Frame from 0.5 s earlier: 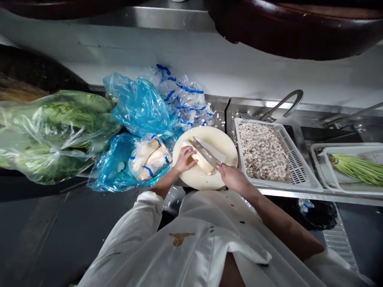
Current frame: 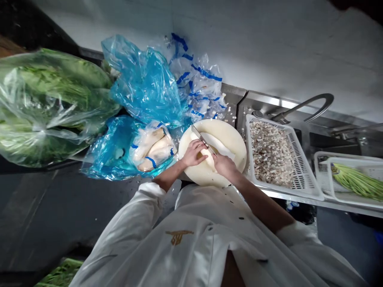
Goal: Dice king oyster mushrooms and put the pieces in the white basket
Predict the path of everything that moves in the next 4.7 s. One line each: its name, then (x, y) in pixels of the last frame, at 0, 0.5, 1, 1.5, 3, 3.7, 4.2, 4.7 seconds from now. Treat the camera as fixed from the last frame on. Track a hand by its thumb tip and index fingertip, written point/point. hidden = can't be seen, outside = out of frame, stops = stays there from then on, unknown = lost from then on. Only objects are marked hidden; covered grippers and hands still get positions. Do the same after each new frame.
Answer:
steel cleaver: (203, 141) (202, 143) (215, 154) (211, 148) (216, 156) (206, 146) (199, 139) (213, 157)
right hand: (214, 157)/(216, 161) (213, 160)/(212, 157) (226, 170)/(225, 172) (224, 162)/(225, 167) (227, 167)/(227, 173) (216, 157)/(218, 160) (209, 150)/(212, 156) (222, 170)/(223, 174)

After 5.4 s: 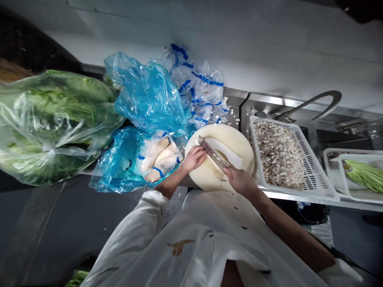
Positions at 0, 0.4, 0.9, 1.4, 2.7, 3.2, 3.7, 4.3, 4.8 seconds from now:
steel cleaver: (214, 155) (218, 145) (246, 157) (243, 159) (232, 152) (231, 155) (237, 157) (237, 154) (231, 152)
king oyster mushroom: (213, 162) (211, 156) (213, 168) (221, 162) stops
left hand: (207, 156)/(207, 154) (206, 156)/(207, 152) (203, 164)/(210, 160) (213, 160)/(219, 159) (220, 154)/(221, 149) (219, 154)/(220, 150) (220, 150)/(223, 147) (218, 149)/(220, 145) (219, 148)/(219, 146)
right hand: (225, 170)/(227, 172) (230, 161)/(231, 168) (254, 173)/(254, 172) (253, 176)/(250, 176) (242, 164)/(241, 167) (242, 169)/(242, 171) (247, 171)/(245, 175) (249, 169)/(247, 173) (243, 167)/(241, 170)

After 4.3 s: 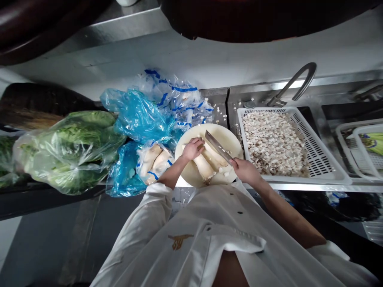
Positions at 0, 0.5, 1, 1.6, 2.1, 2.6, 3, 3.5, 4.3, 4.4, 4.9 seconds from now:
steel cleaver: (219, 149) (213, 147) (211, 146) (210, 146) (205, 138) (213, 160) (215, 157) (218, 158) (213, 158) (213, 158) (208, 151)
left hand: (203, 147)/(205, 144) (203, 146)/(204, 144) (203, 147)/(205, 144) (202, 146)/(203, 143) (202, 145)/(203, 142) (193, 162)/(201, 156) (200, 155)/(201, 151) (195, 165)/(204, 157) (202, 163)/(202, 152) stops
right hand: (231, 161)/(233, 166) (225, 160)/(227, 164) (220, 159)/(222, 163) (220, 157)/(221, 161) (213, 150)/(214, 153) (224, 171)/(225, 176) (226, 168)/(227, 171) (228, 169)/(229, 173) (223, 170)/(225, 173) (223, 170)/(224, 173) (218, 163)/(219, 166)

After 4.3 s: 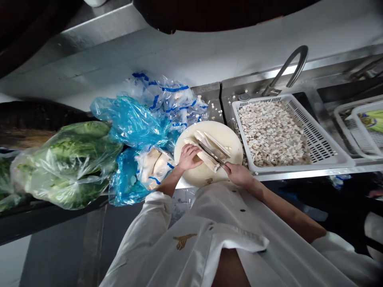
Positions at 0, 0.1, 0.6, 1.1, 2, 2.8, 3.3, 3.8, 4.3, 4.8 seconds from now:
steel cleaver: (212, 156) (213, 156) (206, 149) (197, 143) (212, 155) (218, 152) (218, 151) (209, 148) (215, 155) (207, 151)
left hand: (203, 162)/(201, 151) (202, 161)/(201, 151) (203, 162)/(199, 151) (203, 162)/(201, 150) (204, 162)/(202, 150) (198, 152)/(201, 147) stops
right hand: (224, 167)/(226, 170) (224, 167)/(226, 170) (218, 160)/(220, 164) (210, 155)/(213, 158) (223, 167)/(227, 170) (230, 166)/(233, 170) (229, 161)/(232, 165) (222, 160)/(224, 163) (225, 165)/(229, 166) (218, 163)/(221, 165)

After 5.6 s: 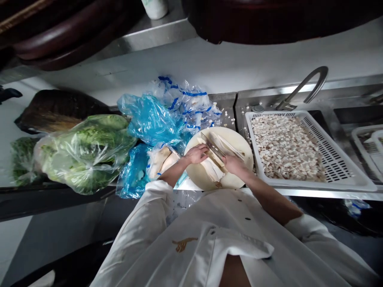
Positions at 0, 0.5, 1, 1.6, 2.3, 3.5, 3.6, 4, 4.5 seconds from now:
steel cleaver: (213, 147) (214, 152) (209, 145) (214, 155) (211, 158) (207, 159) (208, 160) (212, 163) (203, 156)
left hand: (209, 155)/(210, 152) (209, 153)/(210, 148) (208, 154)/(210, 150) (208, 164)/(209, 158) (206, 166)/(209, 161) (202, 164)/(204, 160) (202, 164)/(204, 159) (202, 163)/(203, 159) (199, 161)/(200, 157)
right hand: (223, 159)/(225, 162) (223, 161)/(225, 165) (217, 156)/(219, 160) (224, 166)/(226, 170) (218, 170)/(221, 174) (217, 173)/(221, 176) (215, 173)/(219, 176) (220, 177)/(224, 179) (210, 169)/(215, 173)

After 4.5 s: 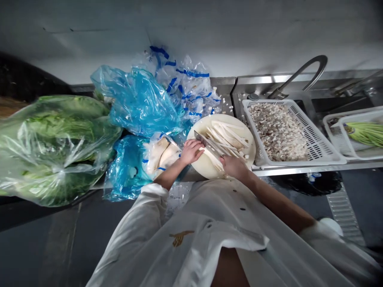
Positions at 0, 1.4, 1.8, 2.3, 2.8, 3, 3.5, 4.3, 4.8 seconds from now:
steel cleaver: (209, 145) (202, 143) (202, 139) (209, 144) (201, 144) (203, 141) (198, 140) (253, 133) (237, 144)
left hand: (204, 150)/(204, 146) (199, 147)/(200, 146) (199, 147)/(200, 145) (198, 148)/(199, 145) (197, 146)/(198, 145) (196, 146)/(197, 145) (196, 145)/(198, 144) (198, 147)/(187, 144) (223, 137)/(203, 130)
right hand: (220, 157)/(222, 161) (211, 156)/(213, 158) (211, 152)/(213, 155) (221, 158)/(223, 161) (208, 151)/(209, 154) (213, 152)/(215, 156) (206, 149)/(207, 154) (258, 144)/(257, 143) (245, 165)/(239, 160)

